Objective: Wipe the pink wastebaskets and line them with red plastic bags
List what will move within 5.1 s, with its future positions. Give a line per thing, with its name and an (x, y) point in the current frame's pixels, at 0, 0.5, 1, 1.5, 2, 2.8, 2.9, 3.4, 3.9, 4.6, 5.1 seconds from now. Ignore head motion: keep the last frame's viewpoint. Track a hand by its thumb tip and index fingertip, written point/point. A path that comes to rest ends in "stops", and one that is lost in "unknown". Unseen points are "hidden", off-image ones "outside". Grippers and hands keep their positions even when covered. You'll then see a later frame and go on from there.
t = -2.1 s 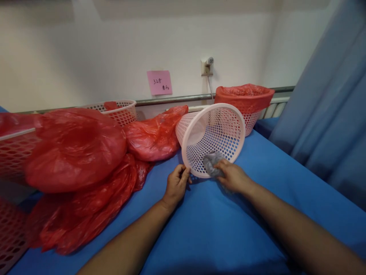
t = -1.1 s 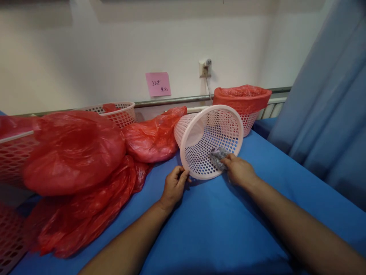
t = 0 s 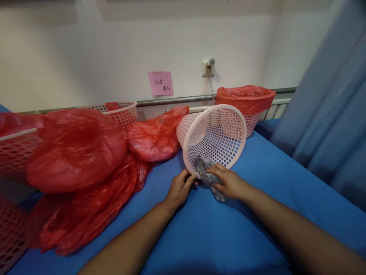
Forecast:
gray cleaning cloth: (208, 174) (210, 169) (223, 160) (222, 160) (211, 172) (220, 159) (222, 155) (208, 173) (206, 173) (212, 168) (212, 168)
left hand: (195, 174)/(195, 177) (199, 177)/(198, 178) (190, 170)/(188, 176) (185, 168)/(184, 174) (200, 179)/(200, 181) (184, 167)/(187, 179) (185, 166)/(187, 178) (197, 175)/(196, 180) (189, 168)/(188, 178) (203, 180)/(203, 179) (190, 168)/(189, 177)
right hand: (215, 184)/(206, 171) (216, 184)/(206, 173) (231, 172)/(220, 165) (230, 171)/(220, 166) (219, 182)/(208, 172) (229, 168)/(219, 162) (232, 167)/(221, 160) (217, 183)/(206, 172) (215, 185)/(203, 175) (218, 180)/(209, 170) (221, 180)/(210, 173)

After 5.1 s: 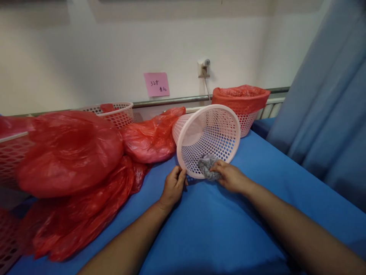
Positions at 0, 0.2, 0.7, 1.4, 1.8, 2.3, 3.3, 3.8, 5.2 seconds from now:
gray cleaning cloth: (209, 168) (206, 176) (208, 168) (207, 169) (221, 154) (217, 160) (210, 166) (225, 145) (229, 146)
left hand: (187, 169)/(186, 178) (186, 169)/(188, 180) (198, 178)/(197, 178) (197, 177)/(196, 177) (181, 167)/(181, 170) (191, 173)/(191, 177) (190, 172)/(188, 177) (182, 169)/(181, 177) (189, 172)/(189, 183)
right hand: (218, 180)/(208, 173) (216, 185)/(204, 178) (217, 180)/(206, 174) (217, 182)/(205, 175) (231, 164)/(221, 161) (226, 168)/(217, 165) (219, 176)/(209, 175) (233, 158)/(224, 154) (236, 158)/(229, 151)

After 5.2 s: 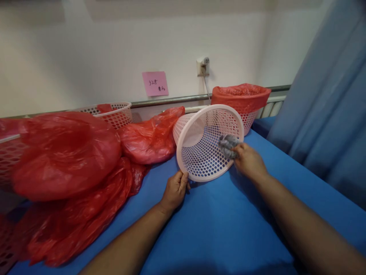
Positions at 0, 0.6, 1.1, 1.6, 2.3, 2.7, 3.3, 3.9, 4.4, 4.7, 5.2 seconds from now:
gray cleaning cloth: (229, 146) (212, 171) (211, 166) (222, 153) (223, 150) (207, 168) (209, 169) (208, 173) (218, 159) (210, 169) (208, 174)
left hand: (188, 173)/(189, 184) (194, 179)/(193, 182) (196, 179)/(195, 178) (185, 171)/(184, 176) (181, 169)/(181, 175) (195, 178)/(195, 181) (184, 170)/(186, 178) (199, 181)/(198, 181) (185, 171)/(185, 177) (187, 171)/(188, 180) (197, 179)/(195, 180)
right hand: (237, 158)/(230, 151) (223, 179)/(211, 173) (220, 177)/(210, 170) (230, 165)/(221, 160) (232, 163)/(221, 158) (222, 177)/(209, 170) (225, 177)/(210, 172) (221, 183)/(207, 176) (230, 170)/(218, 165) (224, 177)/(211, 172) (219, 185)/(206, 177)

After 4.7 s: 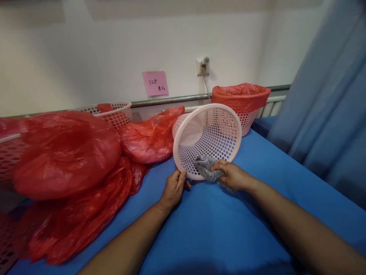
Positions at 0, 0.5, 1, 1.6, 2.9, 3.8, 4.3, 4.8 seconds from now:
gray cleaning cloth: (209, 169) (208, 174) (224, 152) (221, 155) (216, 160) (215, 162) (205, 170) (207, 169)
left hand: (186, 170)/(187, 179) (197, 178)/(195, 179) (185, 170)/(183, 173) (181, 168)/(182, 179) (179, 167)/(180, 178) (179, 168)/(179, 174) (196, 179)/(198, 180) (197, 178)/(194, 174)
right hand: (223, 177)/(210, 171) (218, 184)/(206, 177) (231, 165)/(221, 159) (231, 166)/(220, 158) (232, 167)/(219, 165) (227, 169)/(218, 162) (216, 184)/(201, 171) (217, 182)/(204, 170)

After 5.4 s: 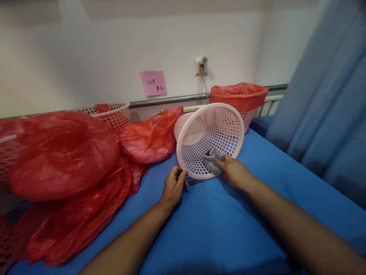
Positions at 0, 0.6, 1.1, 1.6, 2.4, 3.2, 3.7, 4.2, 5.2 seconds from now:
gray cleaning cloth: (213, 161) (221, 156) (209, 169) (204, 173) (206, 174) (207, 172) (211, 165) (226, 145) (211, 168)
left hand: (186, 170)/(186, 175) (186, 170)/(187, 177) (196, 178)/(196, 184) (186, 170)/(189, 180) (198, 180)/(198, 181) (198, 180)/(198, 182) (192, 175)/(192, 179) (187, 172)/(186, 178) (195, 177)/(194, 178)
right hand: (225, 171)/(214, 165) (231, 163)/(222, 161) (221, 176)/(209, 169) (217, 186)/(202, 177) (215, 184)/(203, 175) (216, 182)/(205, 173) (224, 176)/(212, 168) (237, 155)/(228, 149) (222, 179)/(210, 171)

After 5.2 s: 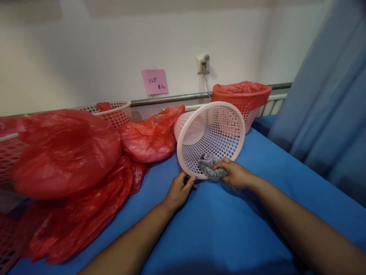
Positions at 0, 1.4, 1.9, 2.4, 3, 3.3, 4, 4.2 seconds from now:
gray cleaning cloth: (212, 168) (213, 169) (232, 149) (209, 189) (214, 167) (212, 183) (191, 213) (161, 219)
left hand: (197, 177)/(196, 178) (191, 174)/(191, 178) (190, 174)/(189, 180) (190, 173)/(193, 178) (191, 172)/(191, 182) (191, 174)/(192, 184) (175, 185)/(178, 179) (149, 206)/(153, 197)
right hand: (224, 179)/(211, 171) (227, 176)/(214, 169) (244, 159)/(236, 151) (209, 199)/(202, 187) (225, 177)/(215, 170) (214, 188)/(207, 176) (208, 217)/(192, 206) (188, 224)/(162, 218)

